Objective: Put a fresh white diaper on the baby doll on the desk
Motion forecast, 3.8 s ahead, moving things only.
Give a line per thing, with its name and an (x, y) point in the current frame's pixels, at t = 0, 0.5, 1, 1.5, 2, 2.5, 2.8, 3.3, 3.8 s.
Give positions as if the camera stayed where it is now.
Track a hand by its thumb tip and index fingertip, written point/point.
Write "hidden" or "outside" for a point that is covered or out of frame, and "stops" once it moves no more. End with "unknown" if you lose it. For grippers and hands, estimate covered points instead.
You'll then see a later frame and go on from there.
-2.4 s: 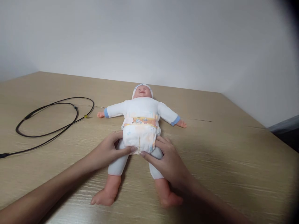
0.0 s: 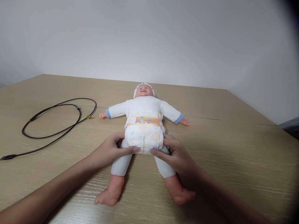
left hand: (140, 148)/(140, 142) (138, 142)/(140, 141) (140, 142)/(140, 139) (142, 144)/(141, 141) (141, 143)/(139, 140) (135, 154)/(139, 139) (136, 154)/(139, 139) (131, 157)/(138, 144) (137, 153)/(141, 139)
right hand: (151, 149)/(149, 146) (152, 147)/(150, 141) (149, 146)/(145, 139) (145, 152)/(145, 143) (145, 155)/(144, 144) (147, 153)/(146, 148) (145, 153)/(146, 144) (149, 153)/(148, 147) (151, 152)/(148, 146)

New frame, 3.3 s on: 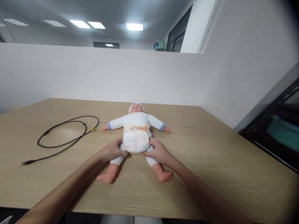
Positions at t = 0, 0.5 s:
left hand: (128, 154)/(133, 145) (132, 149)/(135, 141)

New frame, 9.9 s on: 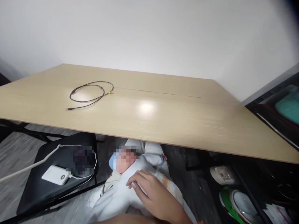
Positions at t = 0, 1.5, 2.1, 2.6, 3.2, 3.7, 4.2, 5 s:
baby doll in white outfit: (143, 185) (137, 183) (136, 179) stops
black smartphone: (83, 162) (83, 162) (81, 156) (81, 155) (80, 154) (80, 155) stops
left hand: outside (82, 148)/(70, 155) (87, 149)/(75, 151) (87, 149)/(75, 150) (87, 149)/(74, 149) (87, 149)/(74, 149) (86, 148)/(71, 151) (79, 148)/(73, 150)
right hand: (132, 187)/(126, 191) (135, 179)/(129, 186) (135, 177)/(130, 184) stops

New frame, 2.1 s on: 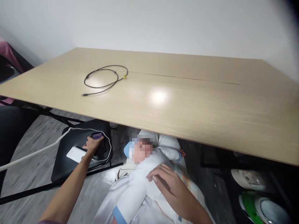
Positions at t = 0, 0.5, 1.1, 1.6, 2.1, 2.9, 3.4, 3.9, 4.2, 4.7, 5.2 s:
left hand: (103, 136)/(92, 137) (103, 136)/(92, 136) (103, 136)/(91, 135) (103, 136)/(91, 135) (101, 135)/(89, 136) (96, 135)/(91, 135) (92, 135)/(90, 136) (94, 137)/(91, 138) (92, 139)/(92, 139) (94, 139)/(93, 135) (100, 144)/(97, 138)

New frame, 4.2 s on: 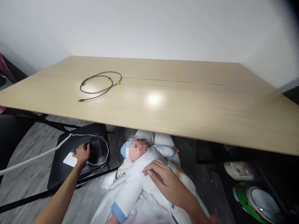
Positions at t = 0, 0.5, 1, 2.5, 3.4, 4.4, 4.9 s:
left hand: (89, 143)/(89, 143) (91, 143)/(89, 139) (97, 148)/(94, 142) (102, 150)/(98, 143) (102, 149)/(98, 144) (103, 150)/(100, 143) (103, 150)/(100, 142)

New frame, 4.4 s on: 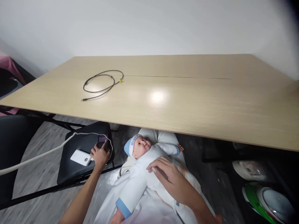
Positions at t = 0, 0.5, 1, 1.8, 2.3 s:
black smartphone: (103, 145) (103, 145) (103, 145) (100, 148) (98, 150)
left hand: (108, 147)/(105, 141) (108, 148)/(105, 140) (108, 147)/(101, 139) (105, 149)/(94, 147) (130, 175)/(135, 176)
right hand: (153, 166)/(148, 173) (153, 166)/(149, 173) (153, 166)/(149, 173) (157, 169)/(152, 175) (197, 182)/(191, 173)

